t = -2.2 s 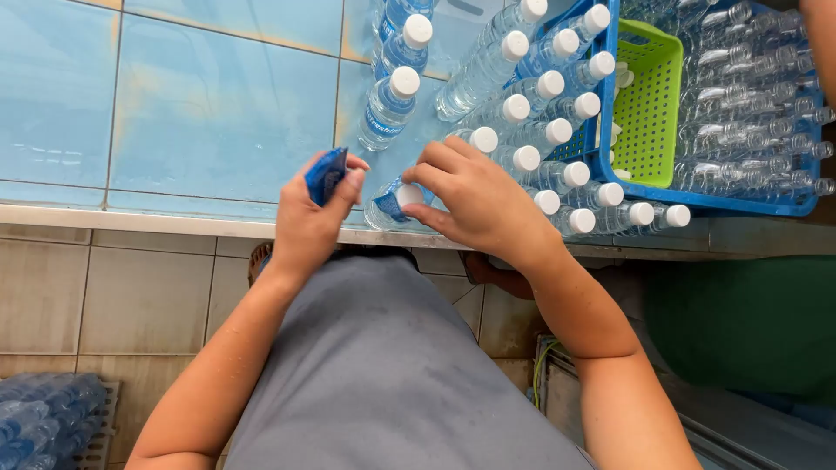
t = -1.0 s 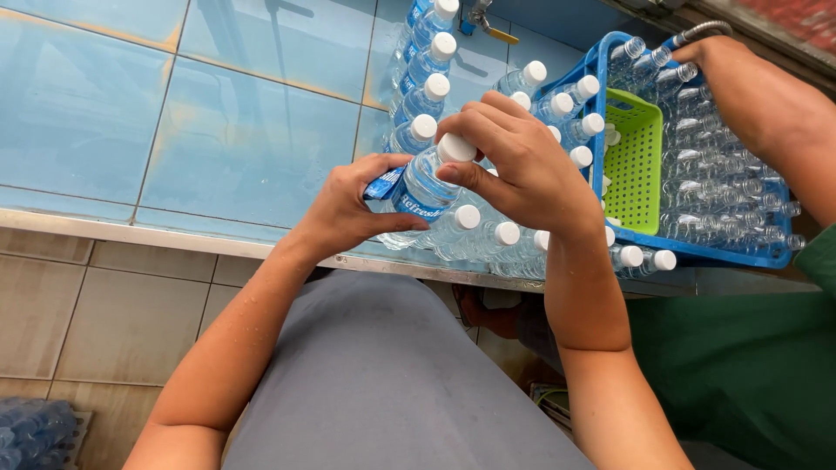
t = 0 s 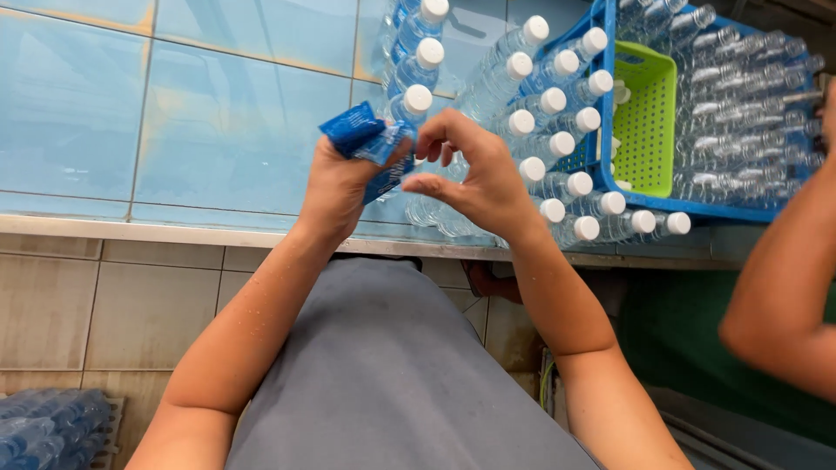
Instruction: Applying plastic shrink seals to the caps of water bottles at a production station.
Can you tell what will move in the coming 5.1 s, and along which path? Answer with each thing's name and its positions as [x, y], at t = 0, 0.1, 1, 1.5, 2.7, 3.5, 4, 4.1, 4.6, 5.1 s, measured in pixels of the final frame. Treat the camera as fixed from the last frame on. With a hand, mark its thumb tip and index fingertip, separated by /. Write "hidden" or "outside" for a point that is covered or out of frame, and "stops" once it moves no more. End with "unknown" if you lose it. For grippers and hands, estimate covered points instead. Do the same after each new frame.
stack of blue plastic sleeves: [363, 141] [385, 136] [403, 156] [415, 194] [296, 173] [435, 124] [398, 105] [403, 108] [470, 143] [462, 146]
white-capped water bottle: [456, 212] [456, 212] [456, 212] [456, 207] [382, 209] [390, 208] stops
white-capped water bottle: [470, 165] [470, 165] [470, 165] [470, 165] [470, 165] [470, 165] [470, 165] [470, 165] [504, 158] [503, 163]
blue plastic sleeve: [387, 144] [414, 146] [473, 193] [447, 194] [379, 211] hidden hidden hidden hidden hidden
blue plastic sleeve: hidden hidden hidden hidden hidden [533, 146] [489, 148] [481, 152] [503, 162] [500, 164]
left hand: [413, 147]/[399, 124] [432, 157]/[420, 135] [402, 164]/[403, 133] [450, 219]/[442, 160] [307, 146]/[328, 153] [469, 96]/[480, 97] [423, 78]/[440, 98] [431, 87]/[436, 103] [505, 191]/[510, 119] [499, 208]/[509, 127]
right hand: [400, 189]/[415, 151] [416, 177]/[430, 155] [500, 188]/[476, 192] [451, 202]/[460, 177] [390, 210]/[398, 184] [542, 145]/[568, 143] [508, 141]/[492, 139] [482, 160]/[490, 133] [500, 147]/[526, 131] [524, 155]/[530, 128]

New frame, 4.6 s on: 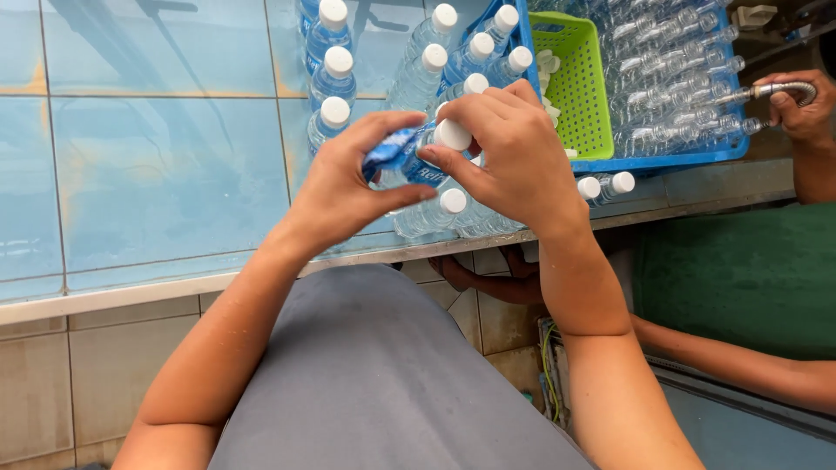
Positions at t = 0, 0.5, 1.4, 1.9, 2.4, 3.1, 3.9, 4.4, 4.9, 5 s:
stack of blue plastic sleeves: [389, 151] [379, 158] [381, 156] [395, 157] [254, 119] [310, 154] [325, 15] outside outside outside
white-capped water bottle: [428, 159] [423, 168] [423, 183] [434, 191] [421, 189] [381, 215] stops
white-capped water bottle: [425, 46] [425, 46] [425, 46] [425, 46] [425, 46] [425, 46] [425, 46] [426, 46] outside outside
blue plastic sleeve: [426, 164] [416, 171] [422, 192] [432, 210] [421, 197] [395, 190] hidden hidden hidden hidden
blue plastic sleeve: hidden hidden hidden hidden hidden [339, 166] outside [424, 40] outside outside
left hand: [435, 193]/[424, 120] [430, 212]/[422, 130] [435, 228]/[437, 161] [423, 229]/[432, 192] [263, 113]/[307, 101] [360, 168]/[346, 146] outside outside outside outside
right hand: [419, 151]/[443, 129] [430, 161]/[436, 130] [447, 171]/[437, 126] [493, 167]/[456, 120] [430, 195]/[437, 150] [400, 194]/[407, 152] outside [423, 34]/[446, 23] outside outside

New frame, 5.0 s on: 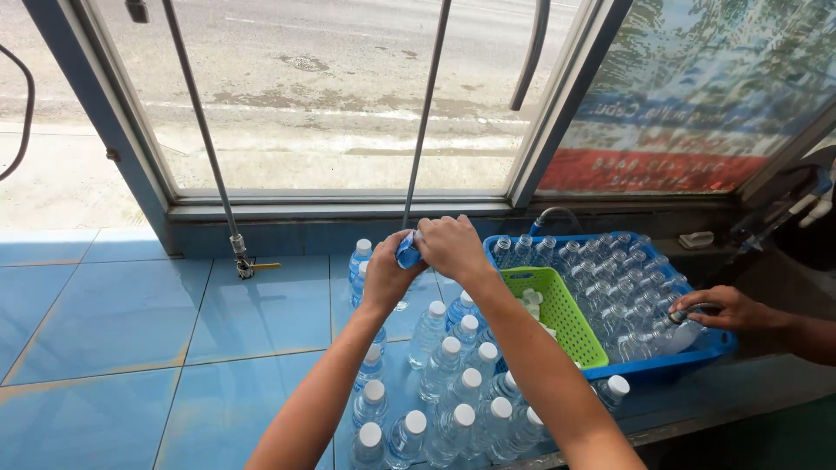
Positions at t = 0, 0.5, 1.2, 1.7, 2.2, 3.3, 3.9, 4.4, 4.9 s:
stack of blue plastic sleeves: [406, 252] [384, 238] [375, 229] [331, 245] [348, 240] [371, 266] [393, 234] [382, 239] [380, 234]
white-capped water bottle: [410, 274] [397, 251] [394, 243] [395, 266] [388, 278] stops
white-capped water bottle: [427, 336] [427, 336] [427, 336] [427, 336] [427, 336] [427, 333] [414, 258] [413, 256] [406, 249]
blue plastic sleeve: [415, 272] [397, 243] [397, 238] [396, 264] [389, 275] [389, 275] hidden hidden hidden
blue plastic sleeve: hidden hidden hidden hidden [364, 239] [428, 322] [418, 238] [413, 251] [409, 243]
left hand: [430, 259]/[412, 232] [416, 250]/[392, 213] [399, 259]/[400, 240] [332, 232]/[349, 233] [367, 231]/[364, 235] [389, 257]/[397, 259] [437, 253]/[417, 226] [418, 273]/[413, 254] [421, 260]/[406, 246]
right hand: [418, 236]/[422, 233] [393, 213]/[405, 208] [398, 208]/[394, 203] [386, 242]/[390, 234] [368, 239]/[375, 241] [424, 320]/[431, 304] [408, 213]/[421, 207] [408, 201]/[404, 195] [411, 205]/[405, 195]

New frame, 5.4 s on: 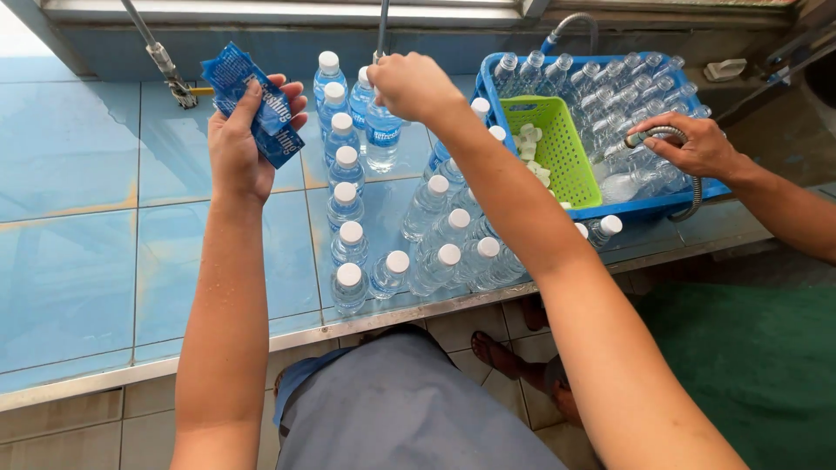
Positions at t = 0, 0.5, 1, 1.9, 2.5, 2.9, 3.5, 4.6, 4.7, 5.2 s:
stack of blue plastic sleeves: [253, 104] [333, 100] [342, 104] [387, 84] [341, 55] [335, 58] [312, 104] [388, 104] [391, 107] [394, 64]
white-capped water bottle: [383, 128] [367, 120] stops
white-capped water bottle: [425, 206] [425, 206] [425, 206] [404, 109] [384, 67] [386, 79] [374, 177] stops
white-capped water bottle: [444, 177] [444, 177] [444, 177] [444, 177] [444, 177] [444, 177] [444, 177] [444, 187] [443, 183] [423, 91]
blue plastic sleeve: hidden [345, 79] [444, 159] [415, 86] [386, 68] [391, 77] [374, 168] hidden hidden hidden
blue plastic sleeve: hidden hidden hidden hidden hidden hidden hidden [445, 173] [445, 171] [432, 73]
left hand: [258, 83]/[279, 81] [353, 88]/[352, 85] [349, 92]/[372, 84] [436, 109]/[405, 57] [394, 108]/[386, 77] [368, 95]/[359, 51] [333, 91]/[328, 87] [408, 108]/[416, 112] [411, 116]/[420, 113] [455, 107]/[422, 52]
right hand: [381, 99]/[384, 90] [358, 93]/[366, 93] [456, 161]/[441, 150] [407, 59]/[430, 48] outside [405, 13]/outside [380, 145]/[368, 119] [446, 174]/[466, 158] [445, 168]/[468, 156] [419, 29]/[444, 18]

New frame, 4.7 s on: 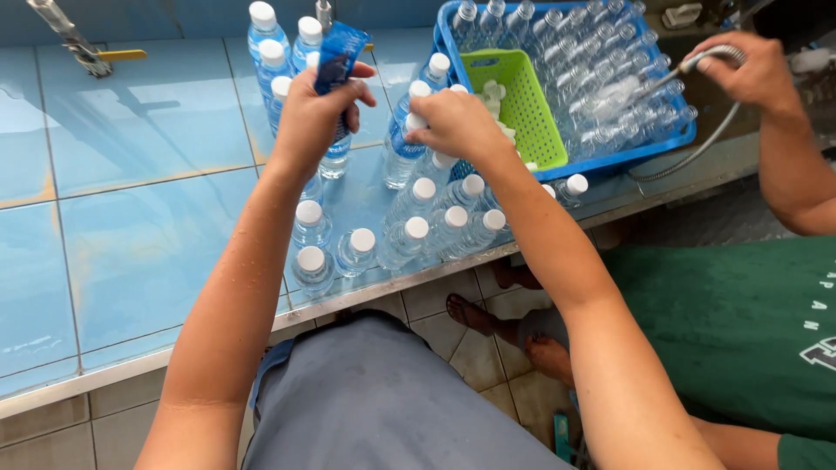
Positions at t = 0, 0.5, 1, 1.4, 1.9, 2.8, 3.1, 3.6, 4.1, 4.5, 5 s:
stack of blue plastic sleeves: [338, 68] [335, 17] outside [271, 8] [194, 15] [334, 81] [303, 94] [332, 103] [359, 33] [338, 43] [332, 61]
white-capped water bottle: [405, 150] [371, 49] [309, 27] [323, 44] [345, 104] [338, 165] stops
white-capped water bottle: [410, 204] [410, 204] [410, 204] [410, 204] [410, 204] [410, 204] [410, 204] [410, 194] [392, 66] [385, 71] [381, 90]
blue plastic sleeve: [406, 137] [380, 27] [307, 2] [323, 40] [344, 112] [338, 178] stops
blue plastic sleeve: hidden hidden hidden hidden hidden [387, 85] [427, 179] [408, 193] [395, 55] [388, 65] [380, 98]
left hand: [362, 79]/[372, 74] [410, 67]/[367, 1] [359, 35]/outside [352, 88]/[336, 40] [199, 3]/outside [341, 48]/[358, 62] [311, 77]/[339, 85] [364, 126]/[370, 120] [436, 89]/[394, 21] [396, 117]/[385, 70] [382, 113]/[363, 63]
right hand: [406, 134]/[430, 119] outside outside outside [357, 61]/[354, 30] [399, 109]/[420, 97] [446, 171]/[418, 166] [404, 196]/[432, 180] [378, 3]/outside outside [377, 19]/outside

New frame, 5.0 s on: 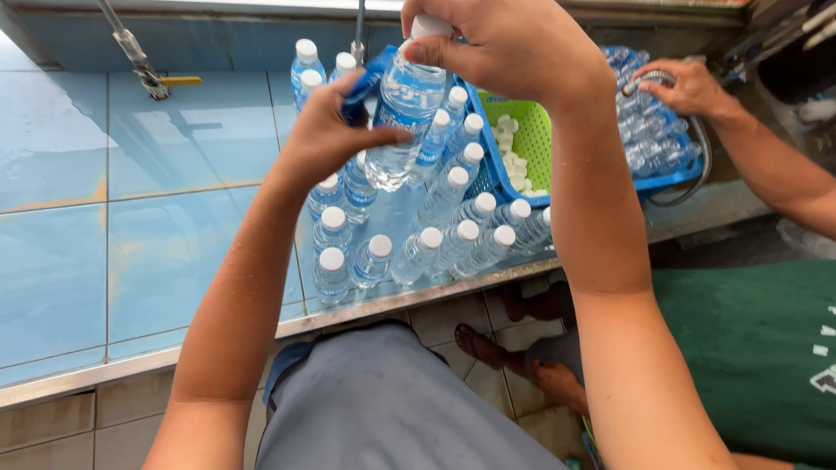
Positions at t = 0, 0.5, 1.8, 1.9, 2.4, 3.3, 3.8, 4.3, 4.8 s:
stack of blue plastic sleeves: [367, 86] [225, 112] [342, 141] [337, 149] [349, 196] [265, 118] [72, 85] [115, 131] [258, 91]
white-capped water bottle: [406, 111] [366, 214] stops
white-capped water bottle: [417, 256] [417, 256] [417, 256] [417, 256] [420, 250] [316, 143] [228, 106] [275, 127] [276, 121]
blue plastic sleeve: [405, 117] [364, 223] [366, 230] [366, 230] hidden hidden hidden hidden hidden
blue plastic sleeve: hidden hidden [452, 203] [457, 216] [418, 243] [319, 132] [230, 107] [273, 129] [271, 122]
left hand: [406, 130]/[392, 90] [235, 98]/[255, 102] [348, 136]/[368, 125] [345, 142]/[368, 129] [383, 205]/[380, 179] [339, 178]/[313, 136] [82, 81]/[133, 73] [138, 121]/[145, 119] [258, 82]/[296, 84]
right hand: [408, 52]/[417, 37] [367, 204]/[365, 188] [454, 205]/[458, 200] [455, 215]/[446, 213] [419, 243]/[431, 221] [294, 65]/[292, 47] [233, 72]/[220, 50] [278, 102]/[269, 85] [285, 110]/[311, 107]

